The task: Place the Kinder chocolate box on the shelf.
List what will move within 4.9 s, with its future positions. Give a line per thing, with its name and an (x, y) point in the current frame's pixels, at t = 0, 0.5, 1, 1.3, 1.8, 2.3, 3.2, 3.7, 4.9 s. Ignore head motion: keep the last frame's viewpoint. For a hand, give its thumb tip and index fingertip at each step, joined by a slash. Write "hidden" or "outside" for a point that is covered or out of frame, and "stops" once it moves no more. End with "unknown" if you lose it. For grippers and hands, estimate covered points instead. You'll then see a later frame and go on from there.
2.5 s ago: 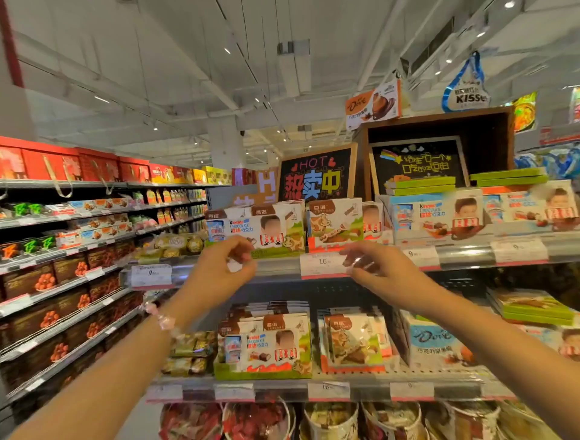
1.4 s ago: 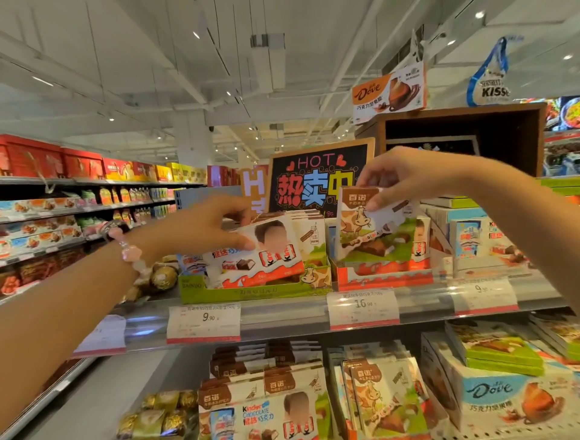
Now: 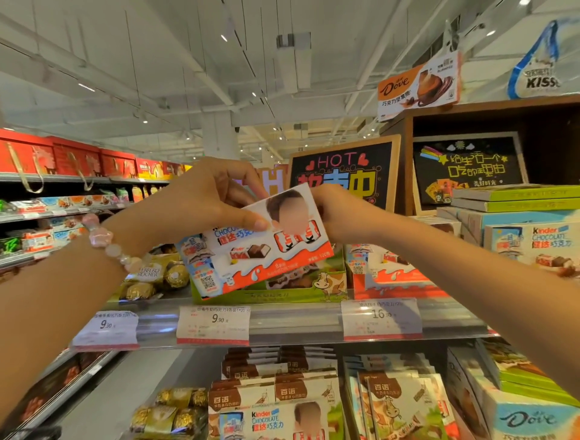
white and red Kinder chocolate box: (254, 243) (308, 245) (419, 215) (412, 206) (413, 231) (409, 252) (408, 255) (408, 255) hidden
white and red Kinder chocolate box: hidden hidden hidden hidden hidden hidden hidden (295, 212) (409, 237)
left hand: (267, 226)/(268, 204) (323, 227)/(329, 206) (317, 252)/(319, 218) (308, 248)/(311, 223) (307, 247)/(310, 222) (309, 248)/(312, 223) (295, 261)/(293, 225) (293, 259)/(295, 215) (360, 216)/(359, 213)
right hand: (294, 226)/(286, 220) (339, 212)/(317, 172) (452, 189)/(433, 178) (440, 191)/(428, 180) (438, 215)/(435, 201) (433, 236)/(424, 225) (308, 216)/(302, 223) (304, 208)/(309, 213) (453, 203)/(452, 205)

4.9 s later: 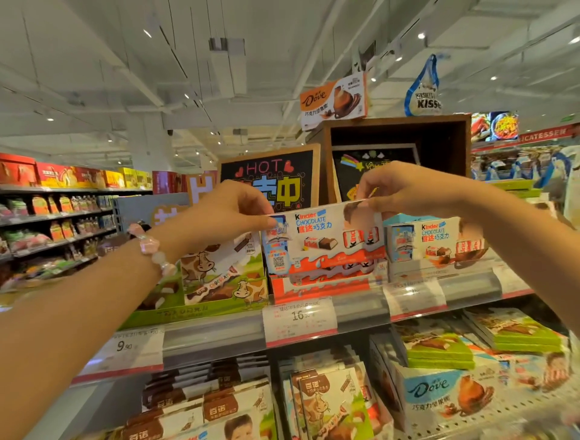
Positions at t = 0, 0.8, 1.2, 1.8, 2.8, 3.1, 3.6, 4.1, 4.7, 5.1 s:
white and red Kinder chocolate box: (323, 239) (322, 254) (326, 259) stops
stack of green cow-print chocolate boxes: (413, 199) (413, 199) (413, 199) (447, 200) (361, 168) (247, 186) (171, 204) (205, 179) (185, 155) (132, 178)
stack of green cow-print chocolate boxes: (512, 189) (512, 189) (512, 189) (503, 189) (450, 172) (354, 187) (317, 223) (306, 221) stops
left hand: (278, 222)/(277, 219) (287, 240)/(286, 235) (331, 221)/(321, 213) (466, 188)/(394, 171) (343, 183)/(293, 151) (242, 211)/(194, 170) (195, 233)/(163, 178) (237, 227)/(190, 154) (139, 273)/(148, 230) (134, 271)/(136, 247)
right hand: (358, 206)/(358, 208) (360, 225)/(356, 221) (388, 180)/(379, 169) (497, 214)/(474, 179) (419, 186)/(401, 149) (347, 204)/(333, 169) (335, 236)/(312, 211) (223, 167)/(227, 156) (206, 158)/(210, 122) (162, 187)/(166, 152)

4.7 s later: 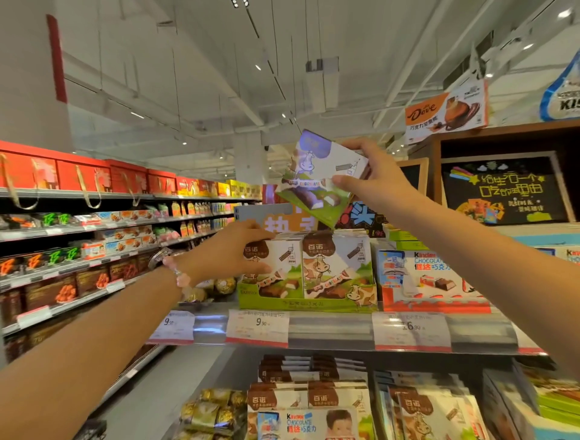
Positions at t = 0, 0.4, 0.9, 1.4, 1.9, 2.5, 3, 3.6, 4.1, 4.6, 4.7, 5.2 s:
stack of green cow-print chocolate boxes: (323, 178) (282, 195) (274, 237) hidden hidden hidden hidden hidden hidden hidden hidden hidden
stack of green cow-print chocolate boxes: (420, 239) (420, 239) (420, 239) (420, 239) (431, 235) (362, 192) (334, 225) (341, 228) (338, 228) (341, 226) (341, 226) hidden
left hand: (270, 268)/(276, 234) (269, 266)/(271, 247) (270, 266)/(270, 246) (312, 264)/(318, 225) (331, 267)/(329, 234) (328, 268)/(329, 241) (325, 264)/(328, 238) (327, 257)/(326, 238) (326, 255)/(325, 233) (366, 237)/(351, 211) (382, 233)/(367, 206) outside
right hand: (330, 178)/(334, 148) (292, 201)/(295, 173) (282, 231)/(278, 235) (381, 201)/(394, 193) (400, 233)/(433, 235) (363, 177)/(375, 156) (344, 224)/(346, 204) (346, 220)/(348, 217) (352, 215)/(352, 217) (415, 203)/(407, 192) (436, 201)/(425, 190) outside

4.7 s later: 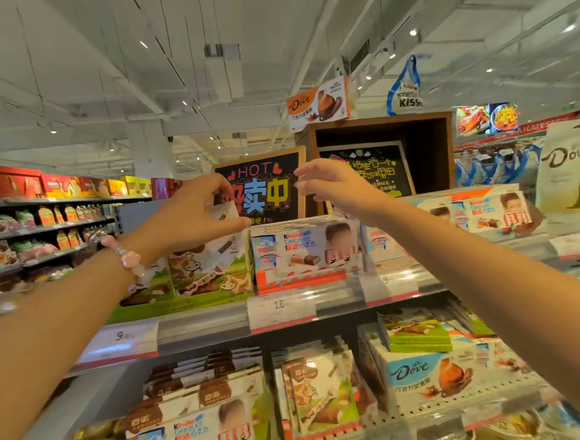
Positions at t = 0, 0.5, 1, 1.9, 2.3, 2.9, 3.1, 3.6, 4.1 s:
white and red Kinder chocolate box: (412, 231) (412, 231) (412, 230) (375, 198) (294, 252) (270, 260) (270, 260) (273, 266) (276, 253)
white and red Kinder chocolate box: (491, 211) (491, 211) (484, 214) (484, 165) (413, 176) (337, 151) (328, 150) (305, 208) (313, 217)
left hand: (251, 219)/(237, 193) (422, 217)/(414, 203) (421, 232)/(411, 215) (375, 187)/(380, 174) (314, 239)/(308, 234) (291, 250)/(290, 237) (292, 249)/(294, 238) (292, 253)/(298, 243) (290, 237)/(288, 230)
right hand: (297, 184)/(290, 174) (457, 188)/(455, 188) (465, 215)/(457, 200) (471, 145)/(470, 134) (390, 156)/(392, 144) (324, 118)/(334, 113) (319, 120)/(329, 116) (280, 200)/(277, 188) (285, 187)/(273, 200)

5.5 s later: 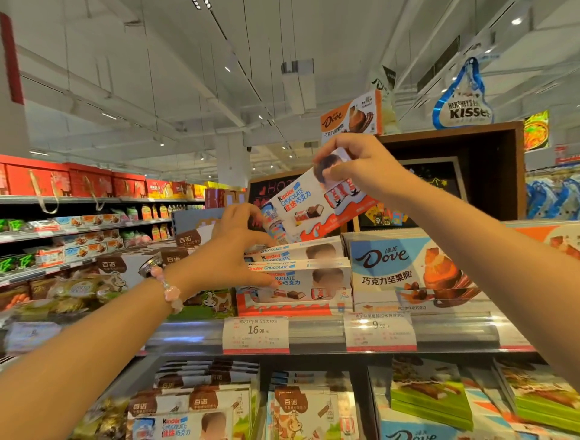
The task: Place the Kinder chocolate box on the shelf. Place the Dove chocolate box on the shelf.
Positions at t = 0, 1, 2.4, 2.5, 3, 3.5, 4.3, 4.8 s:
white and red Kinder chocolate box: (314, 205) (284, 227) hidden hidden hidden hidden (311, 240) (311, 240)
blue and white Dove chocolate box: (411, 269) (411, 269) (411, 269) (411, 269) (414, 260) (445, 194) (573, 156) outside
orange and white Dove chocolate box: (539, 249) (539, 249) (539, 249) (539, 249) (539, 249) (539, 249) (536, 250) (536, 172)
left hand: (277, 281)/(280, 248) (278, 286)/(263, 236) (391, 254)/(375, 234) (392, 260)/(374, 239) (393, 246)/(385, 238) (385, 178)/(371, 154) (504, 239)/(488, 229) (488, 172)/(472, 164)
right hand: (325, 180)/(314, 168) (316, 206)/(299, 193) (472, 212)/(463, 220) (479, 216)/(469, 226) (469, 213)/(450, 211) (460, 174)/(445, 160) outside outside

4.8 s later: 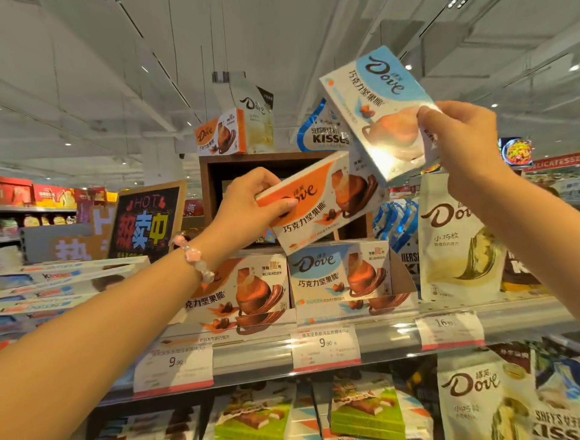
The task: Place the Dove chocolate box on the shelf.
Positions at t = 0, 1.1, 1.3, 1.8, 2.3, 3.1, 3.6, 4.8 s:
blue and white Dove chocolate box: (388, 116) (346, 227) (348, 232) (354, 240) (361, 245) (345, 275) stops
orange and white Dove chocolate box: (323, 200) (226, 277) (221, 279) (225, 295) (227, 293) stops
left hand: (292, 197)/(281, 189) (193, 268)/(193, 253) (188, 275)/(204, 256) (204, 290)/(210, 271) (261, 279)/(255, 261) (259, 282)/(253, 262) (260, 282)/(255, 263) (262, 279)/(258, 257)
right hand: (417, 112)/(407, 113) (360, 202)/(351, 198) (365, 210)/(355, 204) (374, 223)/(365, 215) (380, 231)/(377, 220) (337, 247)/(317, 228) (259, 251)/(258, 254) (368, 196)/(358, 200)

